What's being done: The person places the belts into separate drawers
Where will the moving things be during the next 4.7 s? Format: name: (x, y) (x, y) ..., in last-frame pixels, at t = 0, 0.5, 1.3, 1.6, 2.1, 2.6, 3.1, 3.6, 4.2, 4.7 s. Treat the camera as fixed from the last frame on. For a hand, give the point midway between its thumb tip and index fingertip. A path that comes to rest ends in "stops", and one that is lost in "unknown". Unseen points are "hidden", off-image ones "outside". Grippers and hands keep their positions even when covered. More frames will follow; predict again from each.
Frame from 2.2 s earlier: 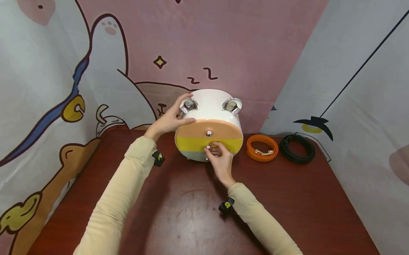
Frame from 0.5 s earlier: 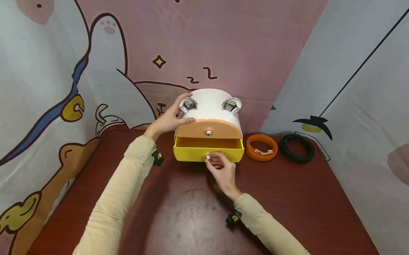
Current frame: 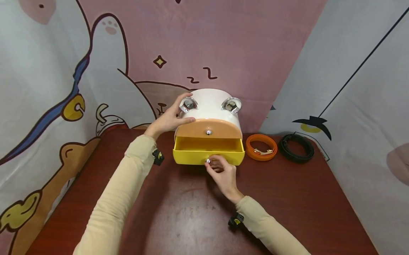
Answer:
yellow drawer: (208, 152) (209, 153) (209, 156) (208, 156) (208, 157) (207, 158) stops
right hand: (212, 163) (212, 166) (211, 173) (210, 173) (211, 174) (210, 179) (208, 179) (211, 179) (211, 183) (211, 185)

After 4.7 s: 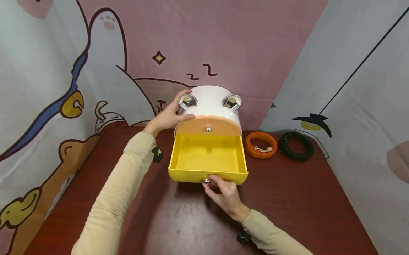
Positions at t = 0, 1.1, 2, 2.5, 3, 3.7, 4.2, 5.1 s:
right hand: (210, 183) (220, 172) (248, 149) (258, 145) (263, 144) (269, 145) (275, 144) (278, 144)

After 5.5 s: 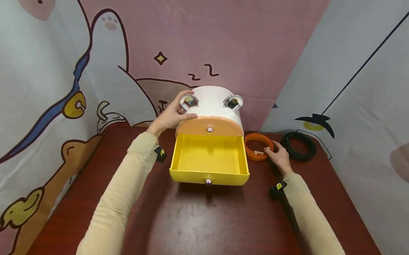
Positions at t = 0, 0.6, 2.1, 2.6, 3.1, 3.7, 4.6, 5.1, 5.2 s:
coiled orange belt: (259, 147) (256, 148) (259, 143) (262, 140) (264, 138) (263, 139) (252, 149) (239, 150) (236, 150)
right hand: (274, 144) (271, 147) (276, 140) (280, 137) (284, 133) (285, 133) (270, 140) (255, 142) (253, 141)

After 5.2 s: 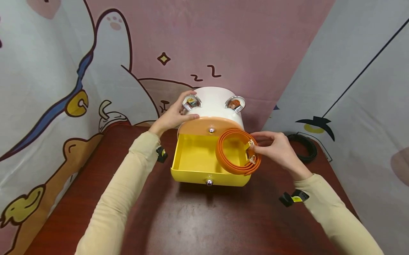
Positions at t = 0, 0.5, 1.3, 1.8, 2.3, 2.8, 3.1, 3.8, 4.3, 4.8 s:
coiled orange belt: (238, 151) (228, 151) (224, 154) (215, 154) (209, 156) stops
right hand: (255, 142) (245, 142) (238, 144) (230, 145) (233, 144) (233, 148) (233, 152) (227, 159) (222, 168) (219, 178)

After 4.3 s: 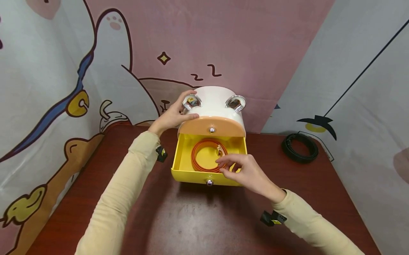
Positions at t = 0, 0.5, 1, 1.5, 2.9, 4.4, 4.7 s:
yellow drawer: (211, 160) (211, 160) (211, 160) (211, 160) (212, 158) (211, 151) (211, 150)
right hand: (223, 168) (219, 178) (218, 184) (217, 185) (214, 182) (213, 162) (213, 158)

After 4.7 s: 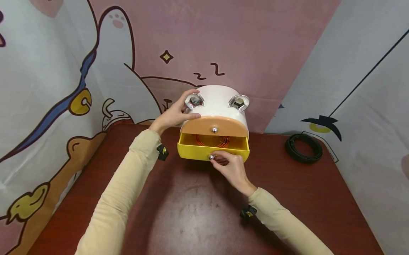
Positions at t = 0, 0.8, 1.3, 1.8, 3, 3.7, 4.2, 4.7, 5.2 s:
yellow drawer: (213, 149) (213, 145) stops
right hand: (215, 158) (215, 150) (216, 146) (216, 145) (222, 149) (221, 153) (220, 156) (218, 157) (216, 157)

